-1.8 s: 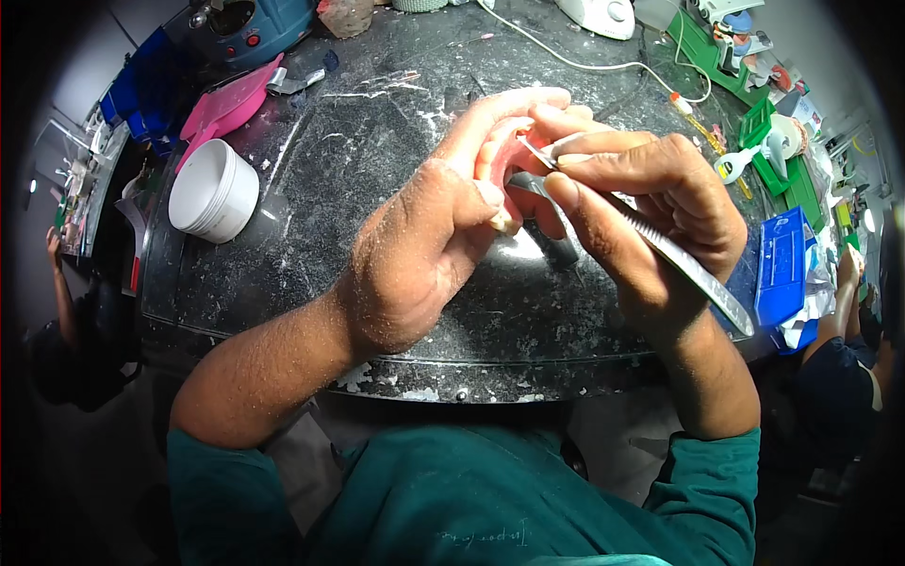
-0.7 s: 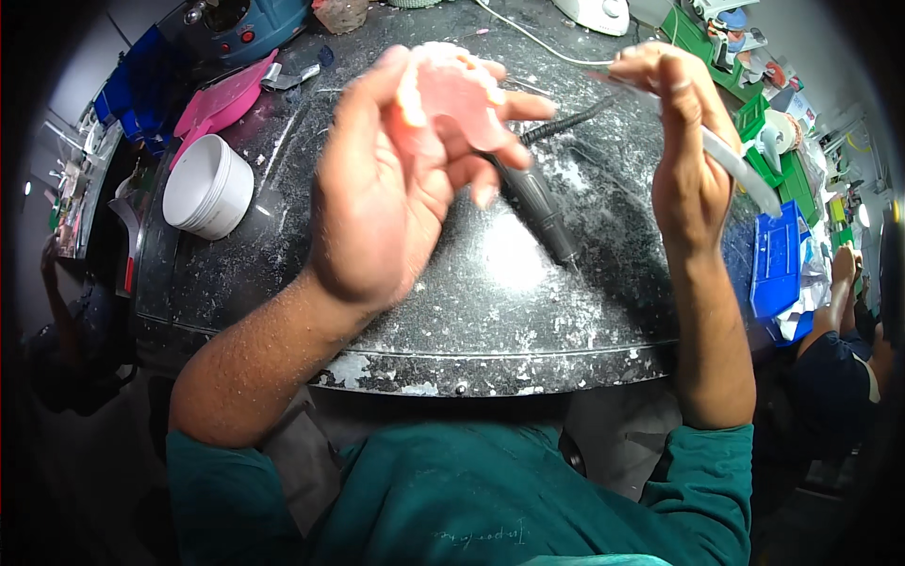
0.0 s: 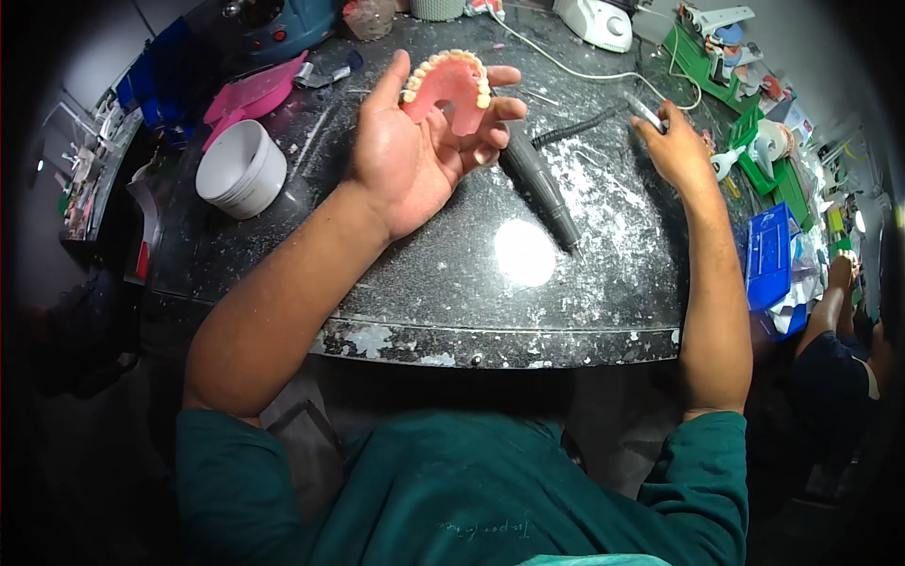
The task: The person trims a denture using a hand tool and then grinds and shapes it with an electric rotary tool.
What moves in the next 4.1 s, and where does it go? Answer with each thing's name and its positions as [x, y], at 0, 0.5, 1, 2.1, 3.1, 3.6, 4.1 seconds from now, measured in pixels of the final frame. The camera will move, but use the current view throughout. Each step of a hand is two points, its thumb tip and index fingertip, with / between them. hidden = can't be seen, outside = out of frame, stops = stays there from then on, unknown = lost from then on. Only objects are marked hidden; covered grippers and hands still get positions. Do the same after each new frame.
pink denture with white teeth: [450, 86] [445, 87] [427, 91] [443, 120] stops
slim metal carving knife: [648, 116] [650, 124] [652, 135] stops
dark grey electric rotary handpiece: [539, 188] [539, 188] [578, 157] [586, 87] [592, 127] [586, 114] [597, 100]
left hand: [412, 45]/[510, 71] [398, 33]/[490, 57] [400, 43]/[467, 42] [617, 170]/[604, 136] [606, 160]/[594, 151] [595, 146]/[578, 149] [612, 137]/[606, 115]
right hand: [635, 118]/[662, 111] [592, 104]/[604, 119] [558, 130]/[545, 94] [608, 92]/[581, 93] [650, 47]/[597, 34] [581, 18]/[575, 35] [527, 82]/[537, 77]

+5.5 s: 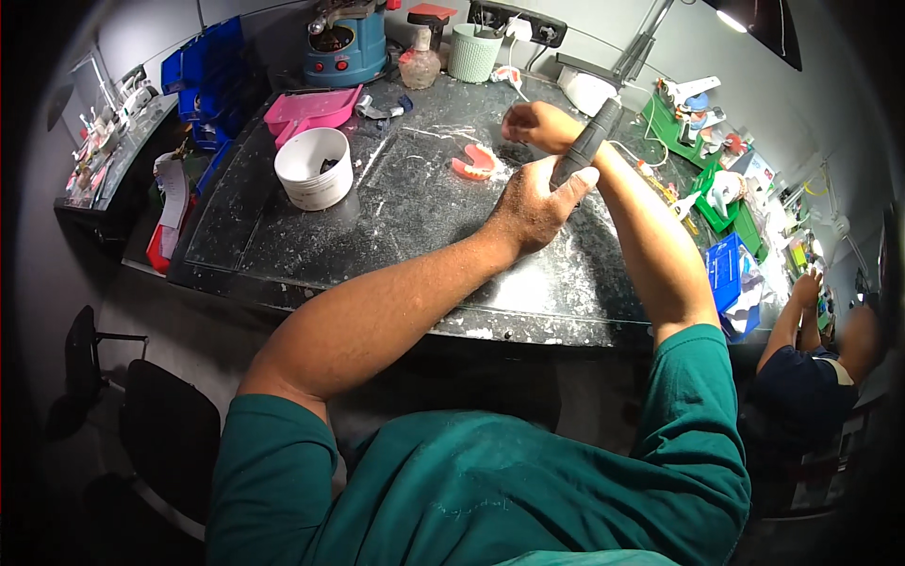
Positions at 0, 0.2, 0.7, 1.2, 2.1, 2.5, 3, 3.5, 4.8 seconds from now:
pink denture with white teeth: [475, 164] [475, 164] [475, 164] [475, 164] [475, 164] [475, 164] [502, 115] [550, 120] [534, 110]
dark grey electric rotary handpiece: [581, 150] [576, 142] [577, 139] [572, 140] [623, 170] [609, 133] [630, 159] [621, 206] [615, 202]
left hand: [595, 172]/[581, 183] [587, 168]/[573, 184] [585, 168]/[571, 180] [581, 161]/[561, 171] [569, 175]/[571, 164] [526, 119]/[500, 52] [489, 121]/[480, 112] [531, 138]/[532, 120] [503, 118]/[507, 96]
right hand: [508, 139]/[508, 129] [569, 76]/[559, 62] [631, 64]/[621, 54] [618, 70]/[605, 58] [612, 161]/[608, 147] [624, 115]/[612, 146] [591, 134]/[582, 108] [573, 174]/[606, 144] [565, 168]/[592, 140]

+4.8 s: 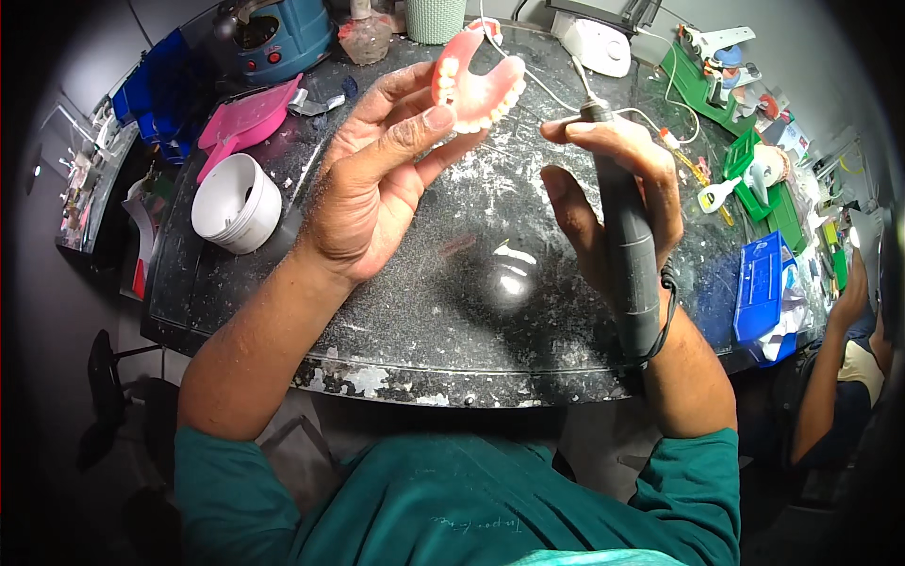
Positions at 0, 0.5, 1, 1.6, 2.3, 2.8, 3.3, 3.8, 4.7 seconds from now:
pink denture with white teeth: [477, 88] [454, 88] [505, 131] [482, 134] [469, 151] stops
dark grey electric rotary handpiece: [626, 229] [625, 229] [623, 227] [641, 251] [587, 279] [586, 281] [598, 284] [602, 285] [614, 284]
left hand: [434, 105]/[448, 65] [446, 120]/[446, 89] [467, 136]/[502, 139] [486, 167]/[467, 130] [485, 170]/[469, 150] [468, 175]/[461, 139] [462, 171]/[467, 122] [462, 169]/[473, 125] [465, 173]/[475, 137]
right hand: [549, 167]/[587, 128] [557, 159]/[587, 126] [535, 164]/[570, 117] [580, 195]/[600, 124] [519, 237]/[553, 181] [515, 239]/[549, 181] [530, 248]/[564, 186] [534, 240]/[566, 179] [547, 252]/[577, 189]

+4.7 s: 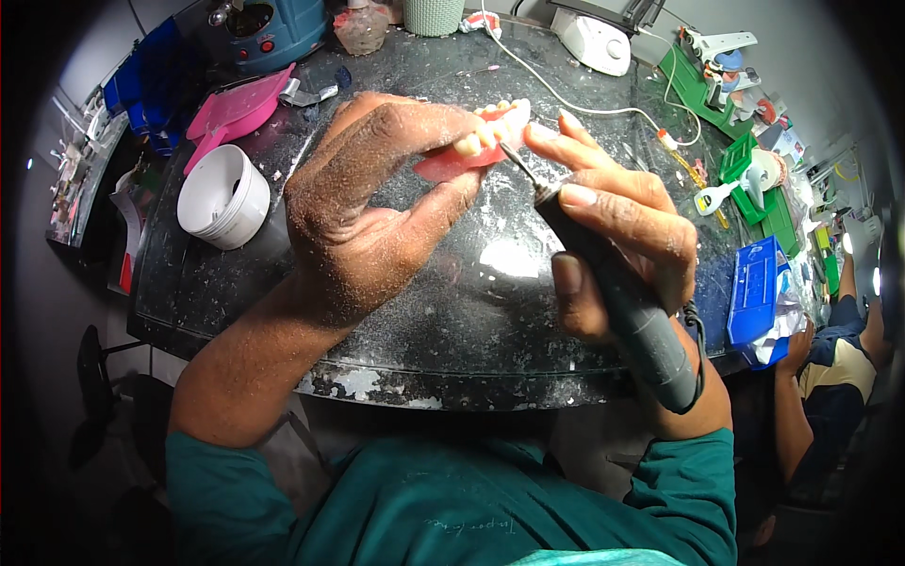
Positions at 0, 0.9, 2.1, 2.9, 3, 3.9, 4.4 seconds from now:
pink denture with white teeth: [478, 144] [476, 148] [470, 151] [470, 153] [470, 152] [467, 154] [466, 158]
dark grey electric rotary handpiece: [619, 290] [614, 294] [606, 291] [603, 293] [607, 293] [602, 290] [591, 295]
left hand: [464, 170]/[477, 132] [456, 169]/[466, 134] [460, 170]/[463, 132] [462, 176]/[458, 137] [462, 174]/[461, 136] [466, 176]/[463, 133] [473, 173]/[458, 144]
right hand: [549, 254]/[585, 191] [542, 263]/[565, 199] [535, 263]/[564, 196] [531, 259]/[559, 204] [533, 261]/[561, 205] [530, 258]/[558, 198] [514, 265]/[548, 201]

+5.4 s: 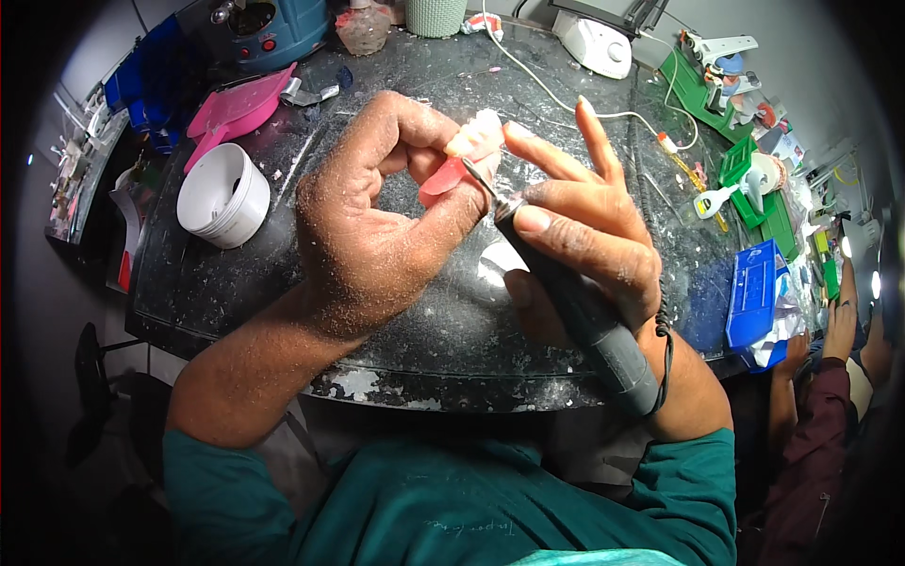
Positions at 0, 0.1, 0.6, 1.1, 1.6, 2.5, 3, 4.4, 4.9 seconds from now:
right hand: [503, 261]/[530, 219] [511, 255]/[547, 208] [503, 264]/[530, 216] [506, 273]/[544, 215] [509, 272]/[542, 214] [515, 281]/[544, 217] [514, 278]/[543, 212] [509, 267]/[545, 207] [507, 267]/[535, 216]

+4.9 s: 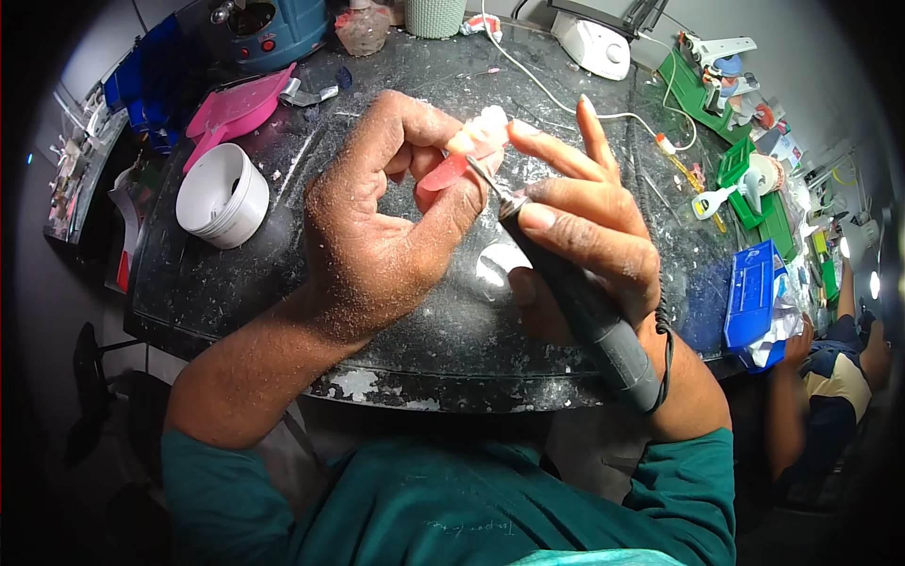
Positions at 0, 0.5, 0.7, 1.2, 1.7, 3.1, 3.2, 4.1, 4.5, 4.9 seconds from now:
dark grey electric rotary handpiece: [583, 299] [583, 298] [584, 296] [588, 296] [593, 295] [607, 296] [607, 298] [590, 298] [576, 300] [577, 302]
left hand: [473, 168]/[459, 140] [482, 173]/[461, 141] [482, 173]/[460, 141] [479, 168]/[462, 138] [478, 166]/[468, 135] [473, 168]/[477, 132] [475, 167]/[478, 132] [480, 169]/[464, 135] [480, 173]/[460, 135] [480, 174]/[457, 141]

